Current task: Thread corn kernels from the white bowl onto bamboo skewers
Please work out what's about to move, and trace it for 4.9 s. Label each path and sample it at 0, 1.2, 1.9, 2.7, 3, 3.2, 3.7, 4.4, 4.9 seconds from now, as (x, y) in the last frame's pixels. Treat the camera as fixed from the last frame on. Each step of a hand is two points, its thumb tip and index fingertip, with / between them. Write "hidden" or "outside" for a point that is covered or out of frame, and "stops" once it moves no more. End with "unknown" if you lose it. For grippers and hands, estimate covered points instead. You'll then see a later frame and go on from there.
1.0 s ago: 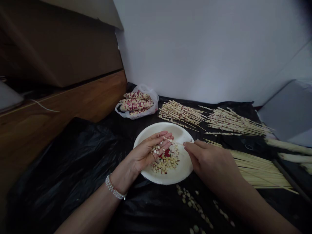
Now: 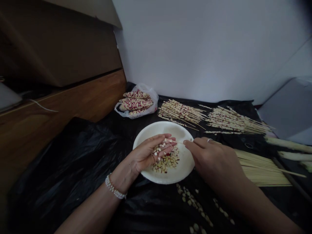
bamboo skewer: (229, 155) (215, 168) (218, 164) (219, 164) (219, 164) (220, 165) (226, 165) (225, 168) (220, 171)
left hand: (167, 139)/(171, 136) (172, 144)/(172, 142) (164, 139)/(168, 134) (163, 138)/(164, 131) (164, 138)/(165, 132) (164, 137)/(164, 132) (164, 138)/(165, 133) (164, 140)/(167, 135) (166, 141)/(168, 136)
right hand: (195, 151)/(190, 153) (189, 154)/(180, 150) (190, 153)/(183, 147) (190, 152)/(184, 148) (191, 153)/(184, 149) (191, 152)/(185, 151) (193, 154)/(189, 155) (194, 154)/(187, 156) (190, 156)/(184, 157)

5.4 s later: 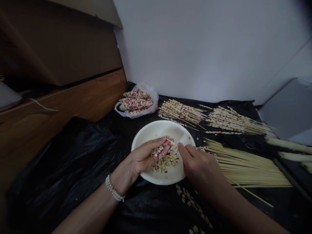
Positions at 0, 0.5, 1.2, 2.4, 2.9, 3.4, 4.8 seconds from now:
bamboo skewer: (214, 169) (216, 166) (214, 165) (212, 165) (217, 164) (220, 165) (222, 165)
handful of corn kernels: (157, 151) (156, 146) (158, 144) (158, 142) (160, 143) (158, 142) (158, 146)
left hand: (166, 141)/(168, 138) (162, 147)/(166, 130) (152, 130)/(166, 131) (148, 127)/(165, 129) (162, 141)/(166, 131) (157, 135)/(165, 131) (162, 139)/(163, 134)
right hand: (186, 155)/(179, 147) (188, 154)/(182, 151) (186, 156)/(180, 156) (186, 155)/(181, 157) (188, 152)/(184, 153) (188, 154)/(185, 156) (190, 154)/(186, 155)

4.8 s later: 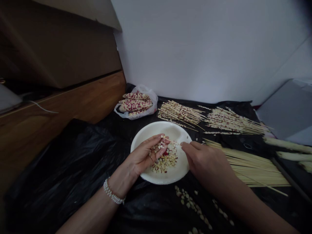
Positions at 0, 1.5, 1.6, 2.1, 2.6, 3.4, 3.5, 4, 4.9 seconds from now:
bamboo skewer: (221, 164) (215, 171) (215, 171) (213, 173) (212, 172) (218, 164) stops
handful of corn kernels: hidden hidden hidden hidden hidden hidden hidden (160, 157) (157, 145)
left hand: (162, 139)/(163, 135) (161, 140)/(161, 136) (162, 140)/(161, 136) (163, 141)/(163, 138) (167, 143)/(167, 140) (168, 145)/(168, 134) (166, 143)/(167, 135) (162, 169)/(173, 153) (158, 139)/(164, 136)
right hand: (190, 154)/(186, 155) (189, 158)/(181, 158) (188, 158)/(181, 157) (186, 159)/(180, 158) (184, 157)/(178, 156) (189, 152)/(184, 150) (190, 151)/(185, 150) (190, 153)/(185, 151) (190, 149)/(184, 148)

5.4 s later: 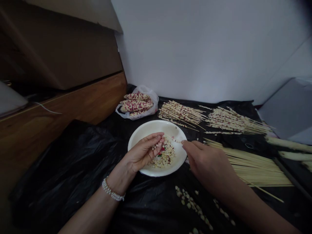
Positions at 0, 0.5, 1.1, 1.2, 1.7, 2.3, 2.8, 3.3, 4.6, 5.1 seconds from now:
bamboo skewer: (218, 165) (217, 165) (217, 164) (217, 165) (218, 165) (218, 165) (215, 166) (215, 170) hidden (211, 170)
right hand: (190, 152)/(182, 148) (187, 153)/(179, 147) (187, 152)/(179, 147) (187, 152)/(179, 147) (188, 153)/(180, 148) (186, 153)/(179, 147) (187, 154)/(179, 150) (187, 155)/(179, 150) (198, 154)/(194, 160) (190, 153)/(183, 155)

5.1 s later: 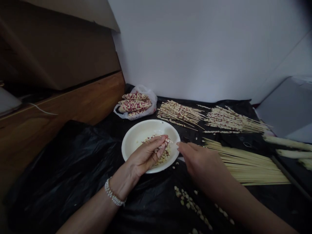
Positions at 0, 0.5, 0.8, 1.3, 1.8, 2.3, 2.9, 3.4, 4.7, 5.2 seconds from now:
bamboo skewer: (210, 170) (212, 171) (209, 170) (180, 128) (192, 144) (193, 149) (210, 150) (218, 157) (223, 161) (227, 164)
white bowl: (151, 146) (151, 146) (151, 146) (151, 146) (155, 160) stops
handful of corn kernels: (159, 149) (158, 149) (164, 151) (144, 139) (155, 149) (157, 151) (152, 153) (153, 152) (153, 154) (153, 155)
left hand: (163, 140)/(163, 136) (163, 140)/(163, 136) (169, 145)/(169, 140) (144, 129)/(147, 124) (158, 139)/(162, 133) (160, 142)/(168, 138) (157, 138)/(158, 136) (160, 143)/(160, 135) stops
right hand: (189, 153)/(181, 155) (187, 156)/(185, 164) (182, 153)/(180, 160) (177, 159)/(171, 154) (166, 177)/(166, 174) (177, 147)/(173, 134) (183, 148)/(175, 143) (184, 149)/(175, 140) (183, 153)/(175, 141) (183, 152)/(176, 143)

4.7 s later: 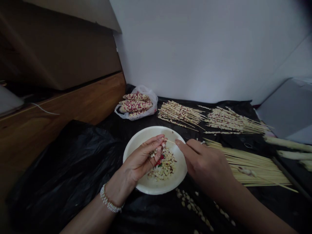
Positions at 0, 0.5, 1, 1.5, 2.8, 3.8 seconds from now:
bamboo skewer: (224, 162) (228, 164) (226, 171) (218, 166) (223, 165) (225, 166)
left hand: (161, 144)/(161, 137) (162, 143)/(163, 138) (167, 148)/(168, 142) (160, 151)/(162, 130) (161, 142)/(164, 136) (162, 142)/(163, 137)

